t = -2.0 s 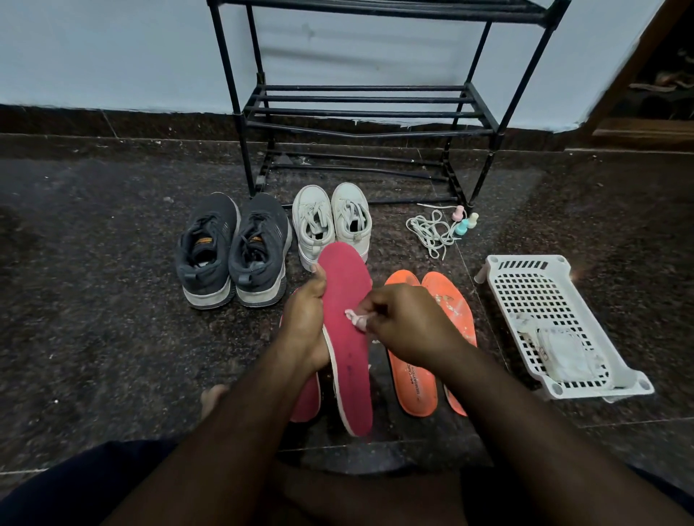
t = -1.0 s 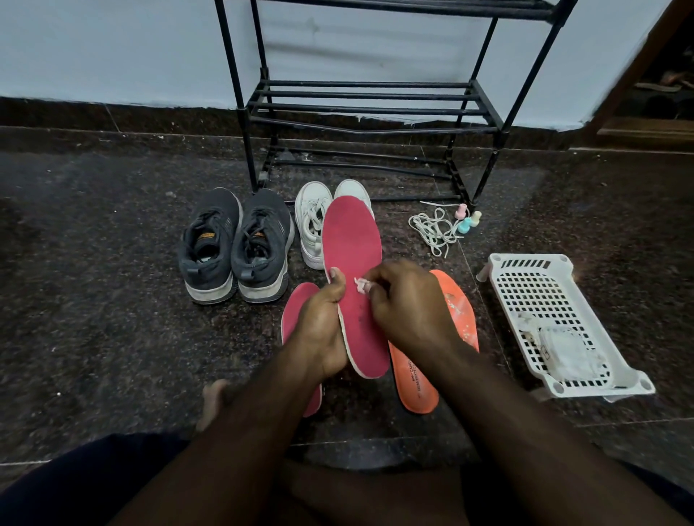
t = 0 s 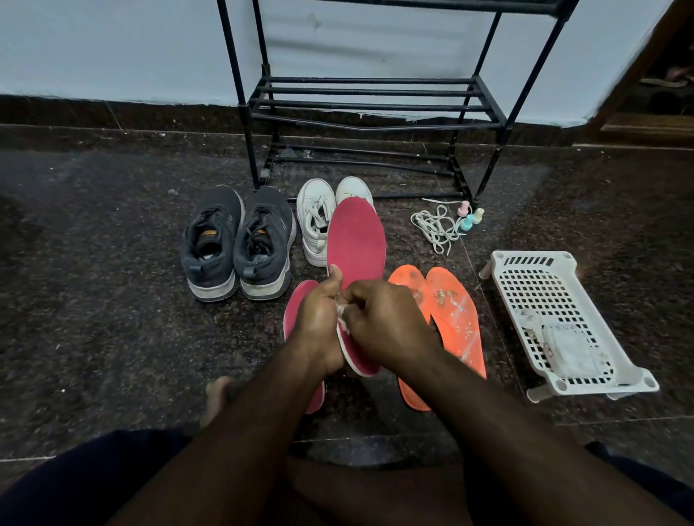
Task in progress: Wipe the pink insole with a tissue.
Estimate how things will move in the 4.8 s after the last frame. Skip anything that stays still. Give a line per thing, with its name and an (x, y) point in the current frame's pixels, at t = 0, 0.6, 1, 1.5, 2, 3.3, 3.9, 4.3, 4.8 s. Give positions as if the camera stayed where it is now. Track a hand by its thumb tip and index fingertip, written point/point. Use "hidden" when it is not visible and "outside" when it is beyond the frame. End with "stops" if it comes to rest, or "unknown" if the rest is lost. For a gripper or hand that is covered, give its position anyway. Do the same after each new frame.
pink insole: (355, 273) (347, 281) (333, 276) (342, 278) (316, 270) (363, 407) stops
pink insole: (295, 309) (295, 309) (295, 309) (295, 309) (295, 309) (308, 349) (308, 336) (348, 306) (349, 317)
crumpled white tissue: (342, 312) (362, 294) (353, 314) (344, 344) (362, 326) (362, 360) (358, 339) (364, 285) (337, 283)
left hand: (339, 267)/(380, 288) (330, 263)/(376, 273) (317, 257)/(362, 268) (325, 261)/(369, 276) (294, 254)/(326, 261) (308, 321)/(298, 314) (303, 322)/(304, 315) (334, 302)/(345, 286) (328, 267)/(372, 281)
right hand: (347, 306)/(339, 309) (370, 298)/(358, 293) (364, 309)/(349, 306) (346, 330)/(334, 331) (370, 319)/(361, 311) (371, 348)/(355, 350) (366, 330)/(352, 327) (371, 279)/(365, 268) (341, 294)/(334, 290)

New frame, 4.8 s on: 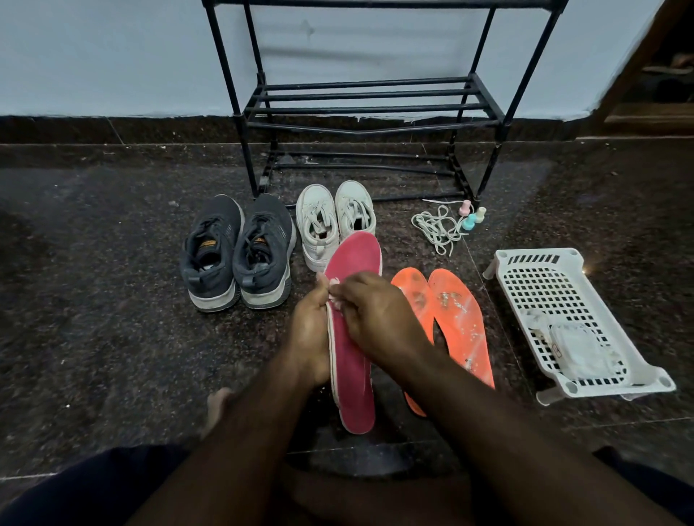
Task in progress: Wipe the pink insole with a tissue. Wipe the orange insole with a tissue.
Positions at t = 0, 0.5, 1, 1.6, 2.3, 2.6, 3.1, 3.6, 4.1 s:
pink insole: (345, 325) (357, 327) (358, 328) (354, 332) (353, 331) (338, 297) (311, 348) (317, 362) (299, 321)
orange insole: (414, 304) (414, 304) (414, 304) (414, 304) (414, 304) (414, 304) (414, 304) (414, 304) (427, 340)
crumpled white tissue: (334, 291) (367, 273) (364, 287) (378, 283) (345, 298) (333, 345) (403, 318) (439, 304) (446, 304)
left hand: (326, 275)/(369, 287) (342, 279)/(385, 296) (351, 281)/(387, 296) (347, 281)/(388, 299) (338, 281)/(380, 295) (307, 267)/(358, 275) (292, 313)/(300, 317) (323, 330)/(324, 320) (410, 338)/(385, 321)
right hand: (339, 301)/(331, 297) (376, 279)/(367, 274) (369, 286)/(359, 278) (385, 290)/(375, 288) (354, 300)/(344, 297) (335, 335)/(327, 335) (409, 324)/(404, 318) (440, 308)/(439, 305) (447, 306)/(446, 302)

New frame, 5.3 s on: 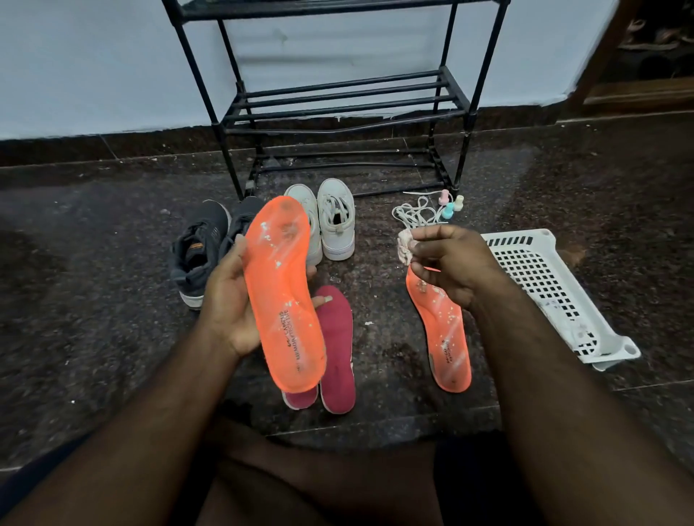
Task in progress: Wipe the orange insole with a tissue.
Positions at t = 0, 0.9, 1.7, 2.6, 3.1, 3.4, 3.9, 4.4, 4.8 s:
orange insole: (284, 295) (281, 315) (274, 318) (277, 325) (273, 325) (266, 320) (272, 319) (274, 319) (266, 320)
crumpled white tissue: (406, 246) (347, 255) (341, 269) (340, 277) (352, 263) (324, 294) (324, 292) (325, 291) (341, 277)
left hand: (252, 237)/(303, 245) (321, 271)/(366, 281) (313, 269)/(359, 276) (317, 271)/(365, 279) (313, 268)/(362, 277) (314, 267)/(356, 276) (311, 267)/(356, 273) (315, 266)/(362, 273) (320, 268)/(361, 277)
right hand: (411, 251)/(409, 235) (356, 255)/(345, 246) (344, 264)/(336, 261) (350, 270)/(338, 269) (368, 259)/(347, 250) (329, 292)/(317, 291) (332, 286)/(321, 281) (333, 285)/(322, 283) (351, 273)/(334, 267)

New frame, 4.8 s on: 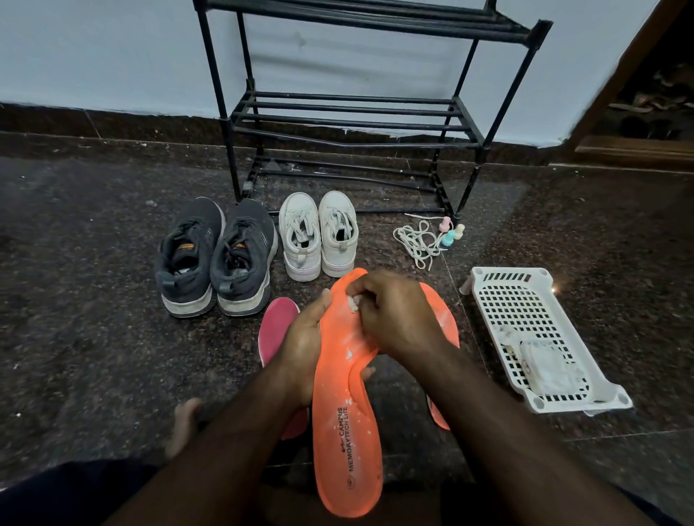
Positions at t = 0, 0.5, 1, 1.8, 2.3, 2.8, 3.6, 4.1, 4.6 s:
orange insole: (344, 390) (343, 386) (344, 386) (344, 384) (346, 391) (343, 388) (343, 374) (340, 370) (341, 366)
crumpled white tissue: (354, 303) (336, 311) (345, 313) (359, 298) (361, 292) (342, 307) (357, 308) (352, 319) (345, 313)
left hand: (331, 290)/(377, 306) (326, 287)/(374, 303) (330, 288)/(378, 306) (321, 288)/(371, 305) (340, 291)/(380, 307) (328, 289)/(374, 305) (329, 297)/(367, 310) (318, 294)/(355, 304) (317, 292)/(356, 303)
right hand: (365, 299)/(346, 291) (345, 307)/(333, 299) (356, 310)/(345, 301) (362, 297)/(353, 295) (360, 292)/(354, 284) (342, 306)/(338, 301) (359, 306)/(350, 301) (355, 317)/(347, 311) (347, 315)/(341, 308)

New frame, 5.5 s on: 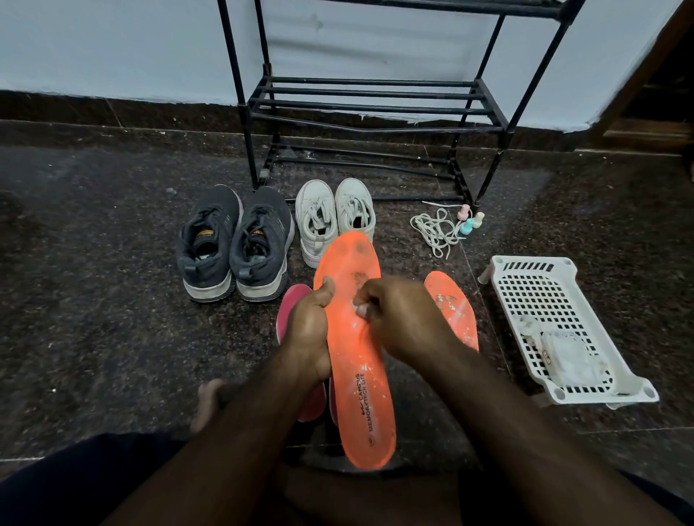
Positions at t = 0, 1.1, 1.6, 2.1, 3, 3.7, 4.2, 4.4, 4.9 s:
orange insole: (355, 350) (356, 349) (363, 353) (365, 357) (360, 351) (359, 355) (355, 341) (358, 314) (350, 304)
crumpled white tissue: (361, 310) (362, 289) (367, 290) (385, 275) (349, 307) (349, 321) (367, 308) (377, 280) (354, 318)
left hand: (331, 281)/(371, 291) (336, 282)/(370, 289) (347, 287)/(380, 292) (350, 289)/(380, 297) (338, 283)/(375, 294) (336, 283)/(379, 298) (333, 270)/(374, 282) (346, 271)/(382, 286) (330, 276)/(379, 289)
right hand: (360, 308)/(353, 303) (365, 289)/(362, 285) (378, 288)/(371, 284) (399, 276)/(388, 272) (356, 305)/(354, 300) (351, 318)/(352, 316) (365, 302)/(370, 290) (378, 274)/(386, 267) (353, 311)/(353, 303)

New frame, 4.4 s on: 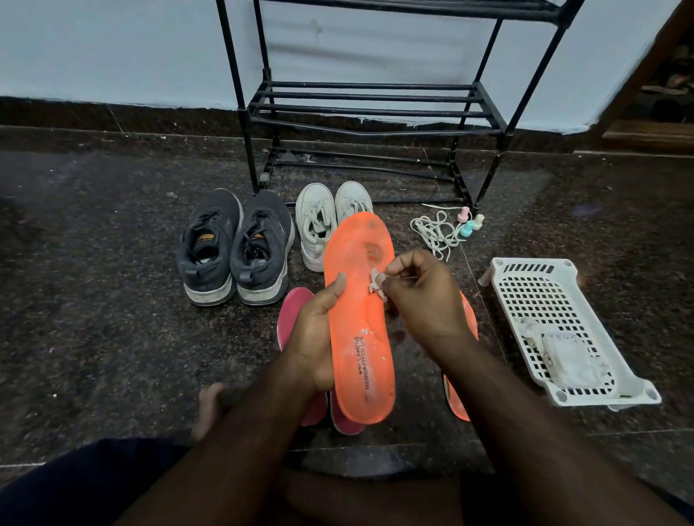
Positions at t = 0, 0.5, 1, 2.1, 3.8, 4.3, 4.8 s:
orange insole: (359, 318) (351, 308) (359, 330) (339, 309) (314, 292) stops
crumpled white tissue: (377, 283) (354, 322) (353, 299) (355, 323) (335, 342) (349, 321) (344, 347)
left hand: (347, 274)/(383, 289) (331, 279)/(379, 292) (342, 278)/(389, 293) (309, 274)/(367, 290) (277, 265)/(331, 257) unknown
right hand: (379, 277)/(386, 271) (354, 315)/(353, 306) (357, 298)/(352, 289) (353, 322)/(357, 318) (341, 341)/(334, 336) (358, 325)/(340, 320) (355, 343)/(342, 340)

